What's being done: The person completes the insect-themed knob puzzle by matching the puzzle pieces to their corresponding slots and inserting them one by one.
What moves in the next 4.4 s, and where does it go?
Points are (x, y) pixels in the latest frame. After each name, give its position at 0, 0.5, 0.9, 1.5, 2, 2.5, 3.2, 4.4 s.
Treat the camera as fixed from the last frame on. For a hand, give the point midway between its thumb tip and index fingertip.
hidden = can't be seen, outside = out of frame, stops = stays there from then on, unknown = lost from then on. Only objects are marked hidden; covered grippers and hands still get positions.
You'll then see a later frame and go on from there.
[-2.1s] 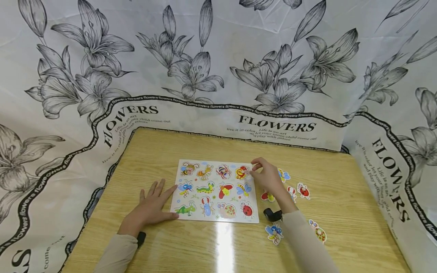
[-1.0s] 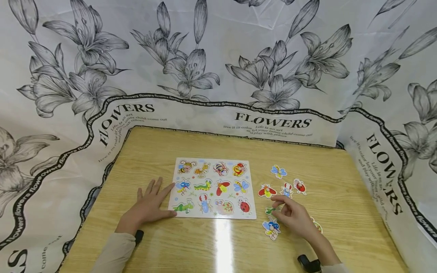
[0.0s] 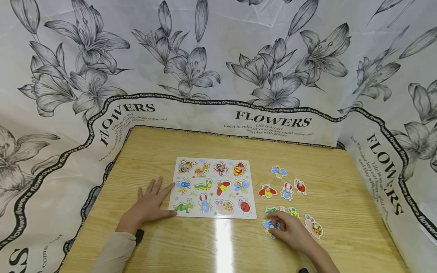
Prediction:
blue fly puzzle piece: (271, 227) (267, 223) (254, 213) (230, 197) (209, 184) (186, 183) (181, 184) (180, 185)
right hand: (274, 222) (271, 219) (259, 208) (236, 193) (214, 181) (193, 180) (187, 181) (186, 184)

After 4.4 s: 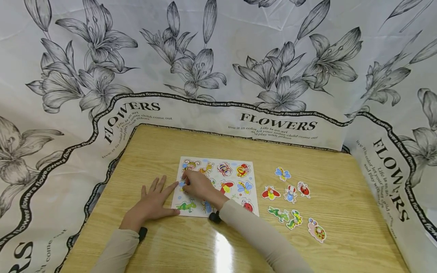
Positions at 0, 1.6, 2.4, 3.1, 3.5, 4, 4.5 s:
green caterpillar puzzle piece: (296, 219) (296, 219) (296, 219) (296, 221) (294, 222) (289, 218) (286, 217)
right hand: (190, 183) (254, 183) (302, 206) (298, 216) (297, 217) (295, 213) (291, 214)

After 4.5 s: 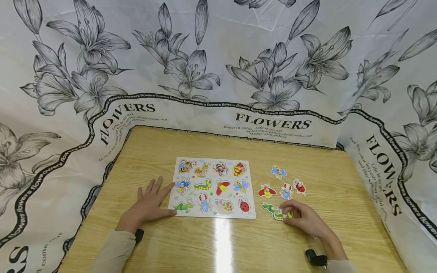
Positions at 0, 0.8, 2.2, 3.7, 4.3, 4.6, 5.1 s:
green caterpillar puzzle piece: (281, 215) (270, 207) (202, 185) stops
right hand: (287, 212) (274, 203) (211, 182) (215, 175) (240, 173) (257, 175) (273, 183)

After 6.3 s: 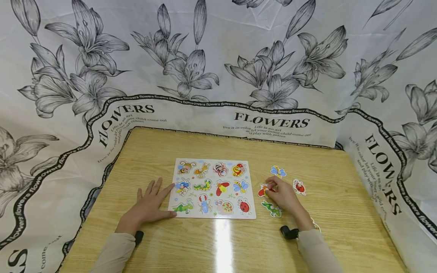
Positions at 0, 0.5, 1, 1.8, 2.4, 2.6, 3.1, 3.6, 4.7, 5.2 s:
red-winged yellow firefly puzzle piece: (265, 190) (260, 189) (242, 186) (223, 187) stops
right hand: (272, 186) (266, 184) (248, 180) (228, 181) (226, 182) (225, 182) (225, 182) (225, 183) (229, 178) (244, 172)

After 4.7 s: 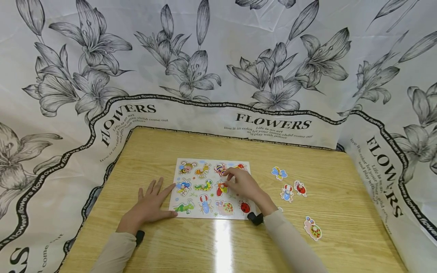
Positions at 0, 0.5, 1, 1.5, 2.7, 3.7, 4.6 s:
blue-winged dragonfly puzzle piece: (279, 174) (279, 174) (279, 174) (279, 174) (278, 173) (275, 173) (261, 177)
right hand: (231, 179) (245, 172) (267, 172) (287, 169) (286, 173) (283, 174) (267, 177)

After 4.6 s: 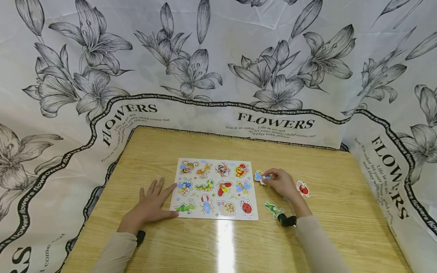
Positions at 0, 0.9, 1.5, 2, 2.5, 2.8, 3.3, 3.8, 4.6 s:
blue-winged dragonfly puzzle piece: (262, 177) (244, 185) stops
right hand: (269, 178) (253, 185) (251, 186) (250, 187) (250, 187) (250, 186) (263, 186) (277, 194) (280, 207)

